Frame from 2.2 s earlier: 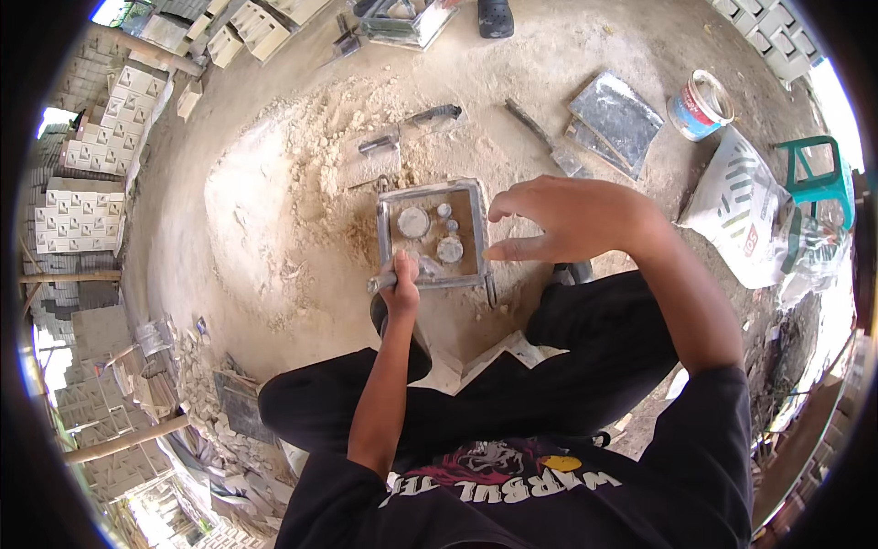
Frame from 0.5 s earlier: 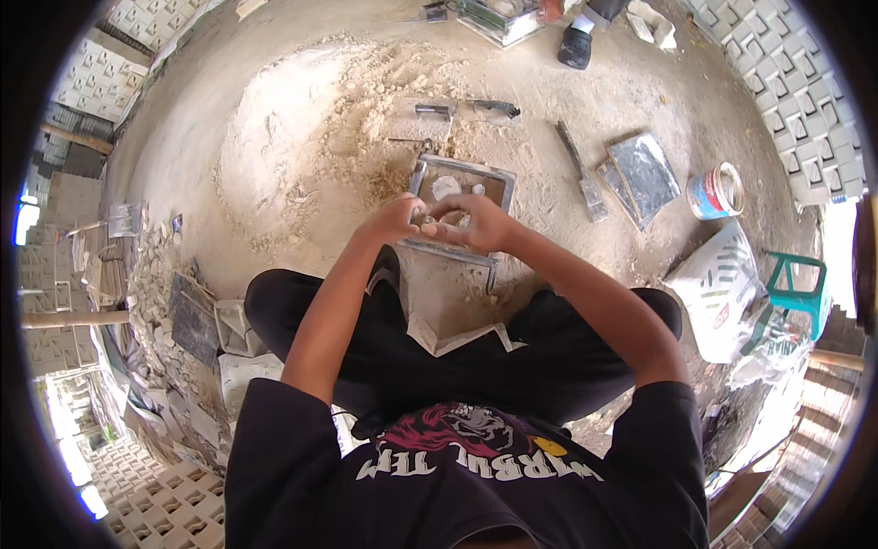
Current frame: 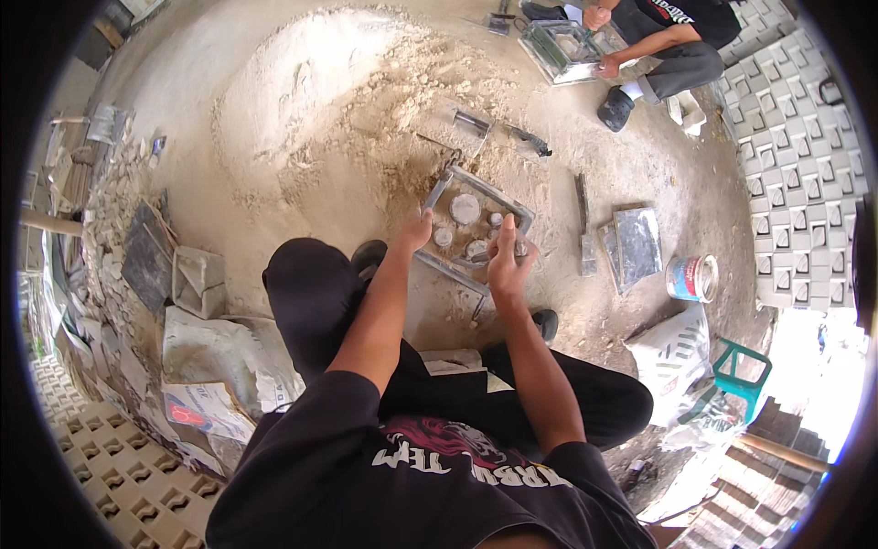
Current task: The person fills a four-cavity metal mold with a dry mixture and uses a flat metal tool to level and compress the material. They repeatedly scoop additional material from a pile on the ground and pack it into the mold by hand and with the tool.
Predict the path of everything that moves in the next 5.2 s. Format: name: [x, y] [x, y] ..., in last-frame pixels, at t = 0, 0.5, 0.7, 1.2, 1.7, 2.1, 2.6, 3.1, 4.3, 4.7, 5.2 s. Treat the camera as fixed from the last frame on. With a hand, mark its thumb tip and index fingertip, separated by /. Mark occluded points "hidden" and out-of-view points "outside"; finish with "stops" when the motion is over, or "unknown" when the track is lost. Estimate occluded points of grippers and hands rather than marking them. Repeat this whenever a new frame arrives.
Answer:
metal tamping tool with handle: [497, 253] [483, 239] [483, 234] [500, 234] [480, 253] [487, 251] [487, 258] [496, 286] [455, 228] [435, 240] [461, 204]
left hand: [432, 209]/[418, 207] [434, 209]/[424, 209] [434, 209]/[430, 214] [491, 155]/[484, 148] [506, 179]/[489, 161] [511, 181]/[493, 162] [510, 172]/[493, 152] [512, 178]/[493, 156] [487, 143]/[469, 126] [484, 136]/[466, 121] [495, 139]/[470, 125]
right hand: [505, 216]/[495, 248] [483, 228]/[487, 250] [487, 222]/[487, 230] [497, 240]/[496, 236] [487, 252]/[491, 266] [489, 233]/[482, 255] [476, 231]/[471, 258] [490, 254]/[488, 282] [437, 209]/[441, 235] [415, 220]/[428, 241] [464, 172]/[456, 197]

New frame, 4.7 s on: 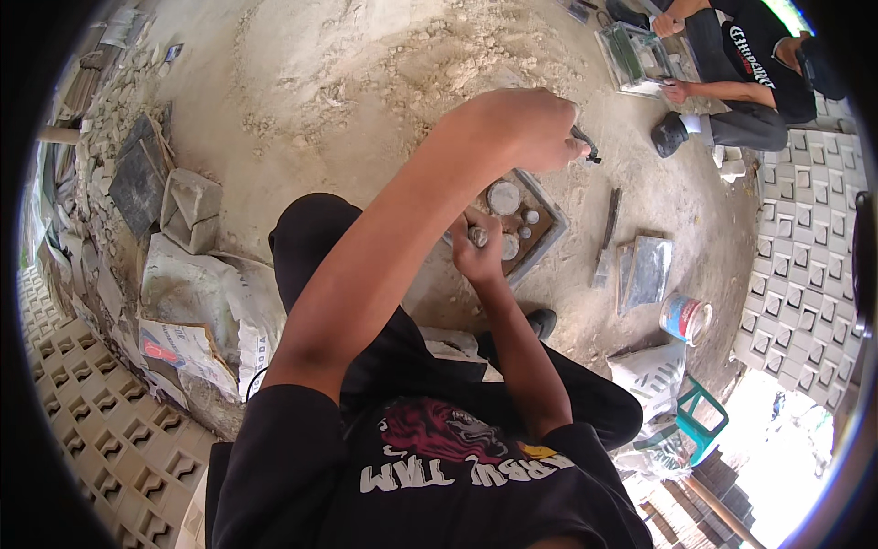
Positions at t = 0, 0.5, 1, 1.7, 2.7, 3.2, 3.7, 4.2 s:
metal tamping tool with handle: [475, 235] [515, 205] [512, 216] [514, 187] [516, 207] [496, 232] [512, 221] [525, 201]
left hand: [573, 148]/[551, 117] [585, 156]/[553, 123] [580, 158]/[540, 125] [572, 146]/[538, 112] [582, 152]/[547, 116] [577, 155]/[545, 123] [568, 144]/[537, 103] [583, 151]/[546, 121]
right hand: [458, 206]/[466, 232] [529, 170]/[512, 195] [506, 188]/[490, 220] [526, 159]/[510, 189] [507, 177]/[498, 205] [485, 198]/[480, 227] [508, 190]/[496, 216] [527, 173]/[514, 196]

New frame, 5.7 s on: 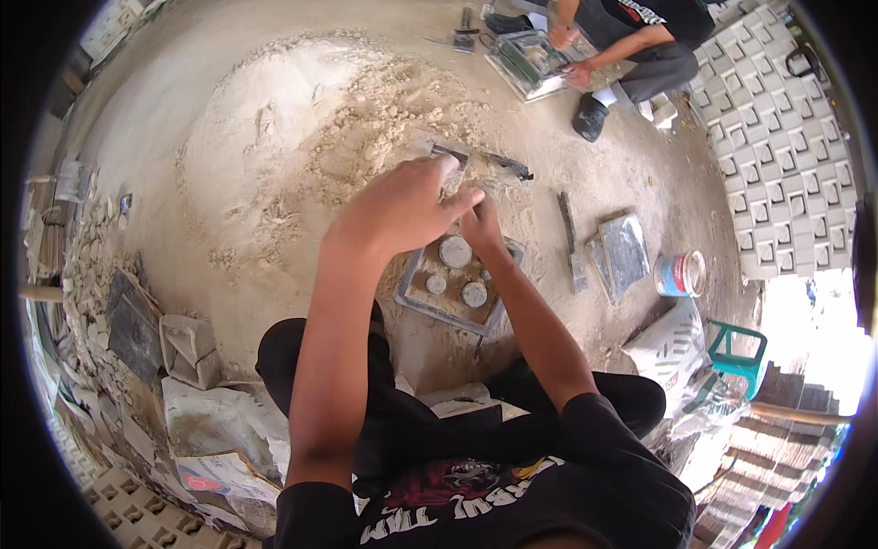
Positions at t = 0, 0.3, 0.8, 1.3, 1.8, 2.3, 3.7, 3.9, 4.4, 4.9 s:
metal tamping tool with handle: [475, 209] [474, 209] [474, 209] hidden hidden hidden [537, 241] [544, 243] [552, 251] [541, 246]
left hand: [476, 198]/[442, 170] [483, 202]/[448, 171] [470, 202]/[438, 173] [480, 202]/[450, 174] [488, 210]/[456, 180] [487, 212]/[457, 179] [491, 224]/[458, 189] [499, 229]/[467, 196] [509, 223]/[480, 193] [507, 224]/[477, 195]
right hand: [456, 190]/[452, 194] [451, 204]/[452, 197] [448, 201]/[456, 201] [450, 203]/[453, 200] [453, 207]/[450, 217] [449, 203]/[451, 214] [524, 222]/[525, 244] [533, 228]/[530, 250] [548, 227]/[536, 253] [550, 217]/[534, 242]

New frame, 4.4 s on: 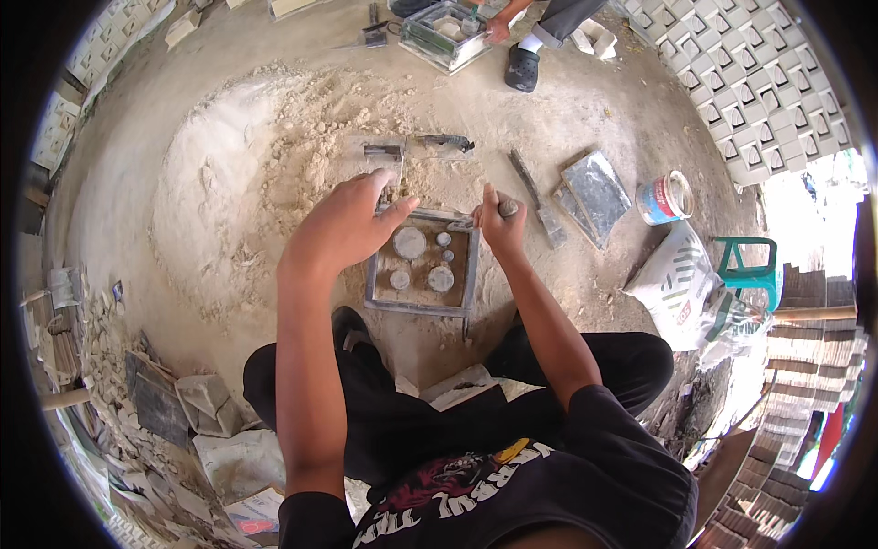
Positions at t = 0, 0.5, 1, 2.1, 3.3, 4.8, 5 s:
metal tamping tool with handle: [499, 211] [485, 210] [452, 192] [454, 226] [474, 254] [485, 271] [489, 267]
left hand: [414, 201]/[386, 179] [408, 203]/[382, 183] [411, 207]/[382, 184] [402, 213]/[374, 188] [415, 212]/[385, 188] [431, 223]/[403, 192] [432, 224]/[404, 195]
right hand: [488, 189]/[483, 219] [485, 178]/[477, 208] [433, 176]/[437, 204] [434, 205]/[443, 231] [478, 230]/[478, 255] [491, 235]/[484, 260] [502, 231]/[492, 255]

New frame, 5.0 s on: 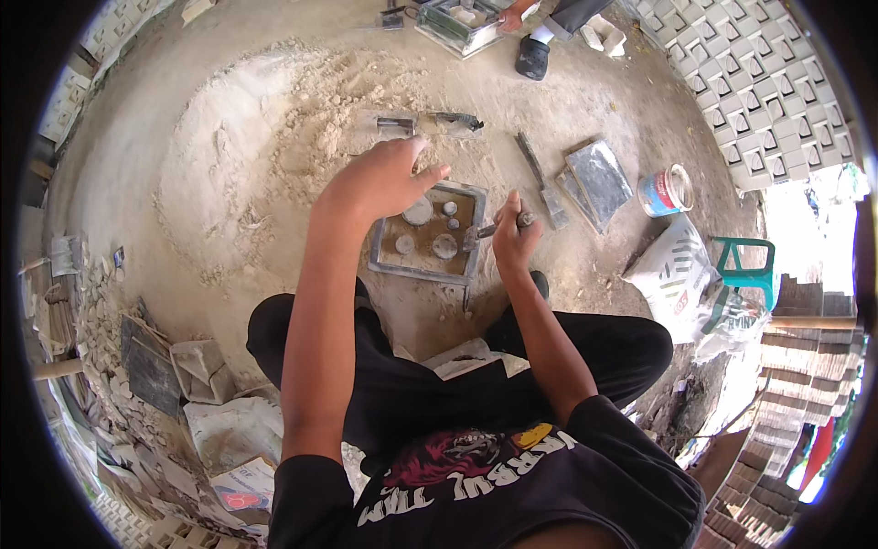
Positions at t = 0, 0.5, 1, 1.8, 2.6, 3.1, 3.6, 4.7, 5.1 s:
metal tamping tool with handle: [494, 229] [491, 216] [491, 204] [495, 237] [481, 253] [478, 253] [478, 258] [447, 214] [453, 203]
left hand: [445, 171]/[418, 148] [443, 172]/[414, 154] [446, 173]/[418, 148] [455, 178]/[426, 153] [457, 181]/[428, 155] [462, 181]/[432, 157] [451, 182]/[422, 154] [425, 169]/[395, 149] [427, 170]/[401, 149]
right hand: [508, 195]/[498, 218] [501, 176]/[494, 204] [505, 159]/[498, 187] [505, 202]/[499, 230] [495, 228]/[491, 258] [493, 230]/[487, 251] [489, 231]/[484, 251] [462, 164]/[455, 198] [462, 157]/[456, 189]

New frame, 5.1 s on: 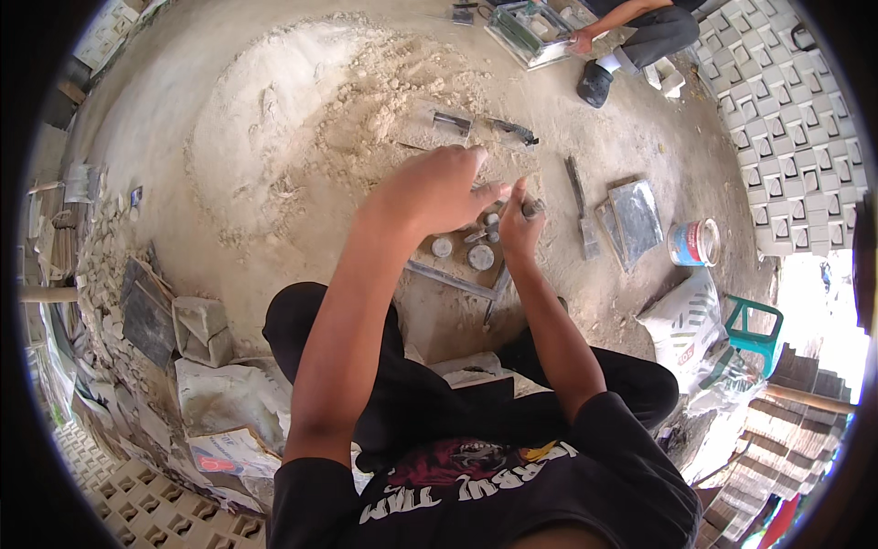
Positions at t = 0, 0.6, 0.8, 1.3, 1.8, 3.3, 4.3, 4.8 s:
metal tamping tool with handle: [502, 222] [504, 224] [503, 232] [493, 238] [496, 246] [514, 229] [505, 239] [505, 238]
left hand: [497, 190]/[469, 160] [496, 193]/[469, 161] [494, 192]/[467, 163] [509, 198]/[480, 166] [512, 195]/[483, 166] [506, 206]/[480, 176] [515, 214]/[490, 182] [506, 207]/[479, 174]
right hand: [520, 178]/[508, 208] [515, 187]/[506, 214] [513, 195]/[504, 220] [494, 220]/[496, 244] [477, 244]/[481, 256] [526, 198]/[512, 223] [492, 219]/[479, 231] [489, 212]/[480, 229]

